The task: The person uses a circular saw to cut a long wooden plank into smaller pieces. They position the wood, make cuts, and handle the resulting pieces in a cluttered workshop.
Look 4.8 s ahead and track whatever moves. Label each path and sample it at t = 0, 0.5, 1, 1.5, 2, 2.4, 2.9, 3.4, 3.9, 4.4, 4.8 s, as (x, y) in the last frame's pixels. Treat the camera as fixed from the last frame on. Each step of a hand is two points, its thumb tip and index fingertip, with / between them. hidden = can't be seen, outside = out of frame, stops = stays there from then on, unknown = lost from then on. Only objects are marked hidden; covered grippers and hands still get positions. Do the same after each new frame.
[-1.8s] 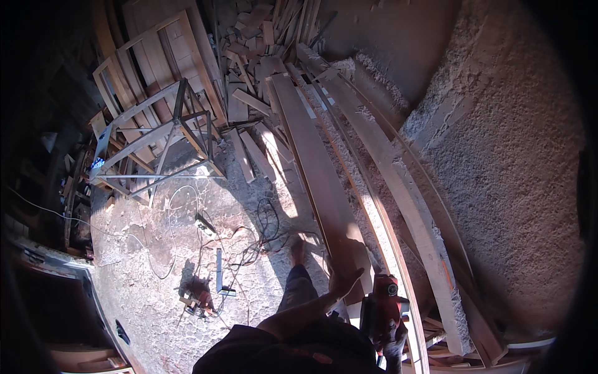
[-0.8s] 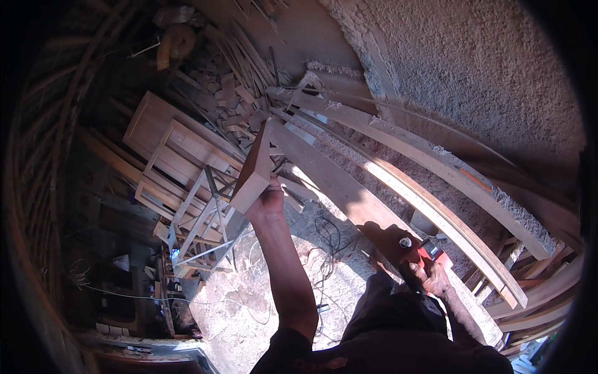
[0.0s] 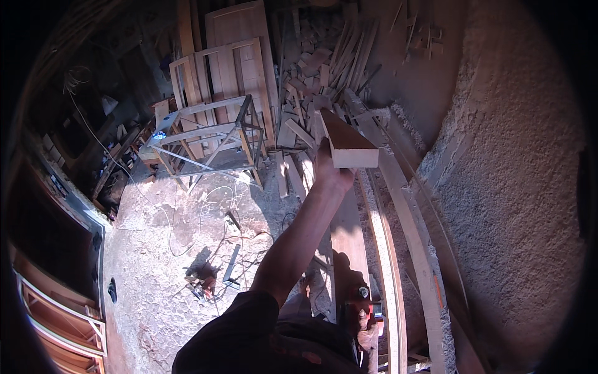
long wooden plank: (344, 137) (345, 137) (332, 136) (342, 195) (342, 211) stops
red electric planer: (363, 310) (363, 311) (358, 311) (371, 320) (355, 302) (352, 297) (352, 286) (352, 252) (345, 217) (337, 174) (335, 151)
left hand: (324, 136)/(338, 128) (324, 136)/(338, 127) (315, 132)/(325, 127) (336, 228)/(340, 235) (348, 272)/(327, 263) (356, 278)/(326, 267) (354, 265)/(325, 255) (332, 327)/(334, 328) (324, 291)/(318, 293) (332, 220)/(324, 225) (343, 194)/(323, 191)
right hand: (362, 308)/(364, 312) (362, 314)/(362, 315) (355, 315)/(356, 322) (371, 332)/(370, 335) (355, 314)/(362, 309) (355, 303)/(352, 302) (353, 293)/(353, 289) (352, 248)/(350, 256) (347, 206)/(345, 218) (336, 159)/(334, 174) (333, 137)/(331, 152)

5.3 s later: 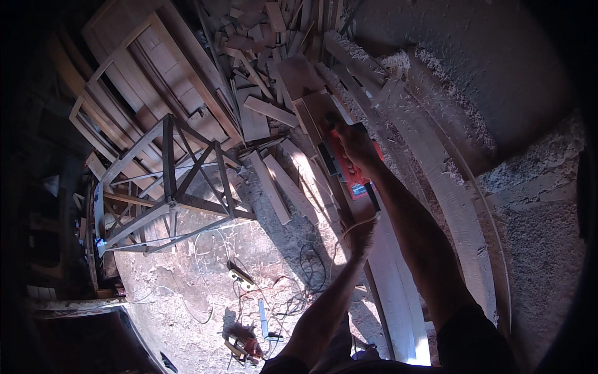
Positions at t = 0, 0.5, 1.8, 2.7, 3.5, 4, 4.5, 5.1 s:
long wooden plank: (376, 229) (368, 219) (395, 278) (395, 278) (395, 278) (395, 278) (395, 278) (380, 223)
red electric planer: (348, 154) (328, 109) outside (409, 371) (394, 332) (386, 279) (364, 207) (330, 139)
left hand: (376, 217)/(349, 208) (381, 226)/(345, 215) (396, 370)/(376, 357) (404, 349)/(368, 332) (394, 359)/(396, 350) (371, 328)/(370, 330) (396, 264)/(364, 250) (398, 259)/(359, 249)
right hand: (337, 123)/(341, 147) (315, 79)/(314, 93) outside outside (402, 325)/(397, 326) (391, 261)/(389, 270) (359, 179)/(364, 199) (322, 109)/(328, 128)

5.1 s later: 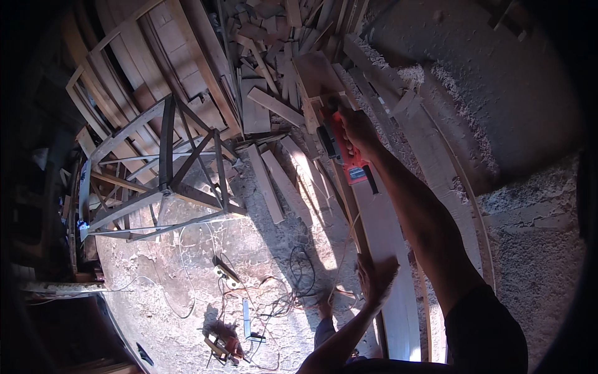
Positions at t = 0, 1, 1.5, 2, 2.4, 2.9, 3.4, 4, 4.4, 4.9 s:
long wooden plank: (381, 229) (383, 243) (384, 263) (374, 284) (391, 288) (388, 289) (402, 282) (368, 318) (371, 295) (375, 309)
red electric planer: (345, 138) (367, 164) outside outside outside outside outside outside stops
left hand: (398, 266)/(359, 254) (394, 260)/(360, 245) (396, 357)/(373, 343) outside/(388, 365) outside outside unknown
right hand: (341, 106)/(345, 127) (380, 171)/(372, 178) outside outside outside outside outside outside outside outside

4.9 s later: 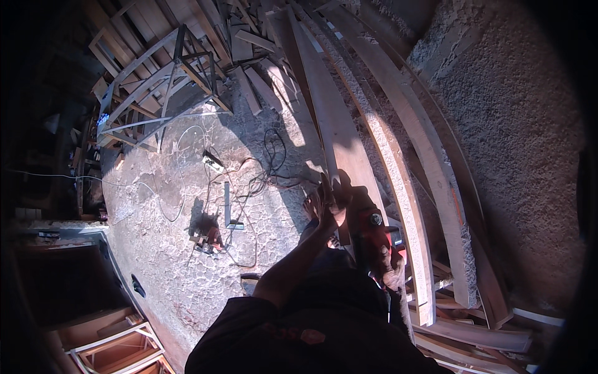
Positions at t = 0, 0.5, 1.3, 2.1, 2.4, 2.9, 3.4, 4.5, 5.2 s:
long wooden plank: (318, 126) (314, 117) (291, 58) (279, 62) (290, 54) (308, 98) (310, 101) (317, 112) (317, 112)
red electric planer: (378, 240) (377, 240) (376, 239) (375, 241) (376, 239) (380, 242) (394, 245) (360, 225) (357, 203)
left hand: (345, 195)/(330, 172) (344, 208)/(331, 188) (286, 43)/(303, 39) (278, 49)/(297, 40) (289, 40)/(306, 36) (344, 141)/(337, 135) (344, 180)/(333, 168) (354, 198)/(318, 186) (352, 175)/(313, 167)
right hand: (384, 247)/(376, 251) (383, 249)/(378, 253) (378, 247)/(378, 247) (377, 247)/(373, 251) (377, 247)/(376, 251) (389, 251)/(384, 252) (409, 253)/(397, 248) (366, 235)/(361, 233) (362, 208)/(357, 208)

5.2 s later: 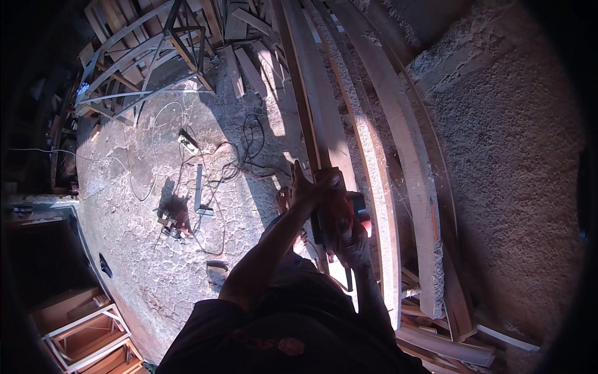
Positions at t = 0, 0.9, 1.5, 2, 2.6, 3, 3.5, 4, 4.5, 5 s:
long wooden plank: (305, 103) (305, 103) (305, 103) (305, 103) (303, 96) (305, 87) (299, 76) (298, 68) (294, 55) (301, 63)
red electric planer: (336, 209) (324, 128) (312, 85) (305, 55) (297, 24) (293, 8) outside outside outside (348, 127)
left hand: (335, 179)/(294, 164) (303, 96)/(292, 101) (315, 194)/(310, 191) (305, 133)/(303, 136) (323, 82)/(307, 68) (320, 81)/(299, 67) (322, 91)/(301, 79) (322, 92)/(314, 91) (321, 91)/(302, 72) (303, 126)/(289, 120)
right hand: (342, 218)/(336, 215) (325, 116)/(324, 133) (312, 71)/(311, 84) (303, 38)/(301, 53) (297, 15)/(297, 20) outside/(291, 7) outside outside outside (357, 134)/(353, 143)

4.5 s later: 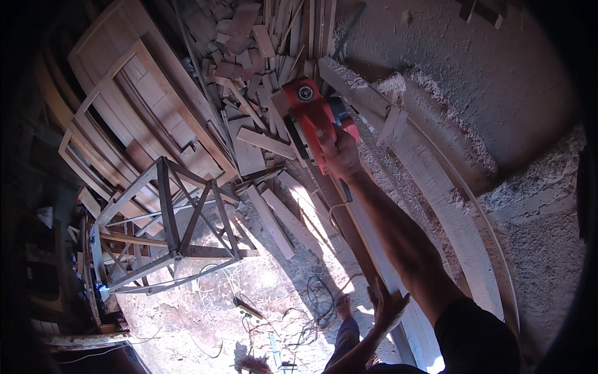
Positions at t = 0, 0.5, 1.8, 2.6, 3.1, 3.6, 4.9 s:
long wooden plank: (360, 238) (382, 273) (416, 349) (407, 359) (398, 327) (403, 342) (403, 342)
red electric planer: (316, 122) (448, 371) outside outside outside outside outside
left hand: (408, 296)/(382, 278) (397, 345)/(378, 333) outside outside/(417, 366) (421, 343)/(401, 334) outside outside
right hand: (317, 129)/(318, 132) outside/(449, 373) outside outside outside outside outside

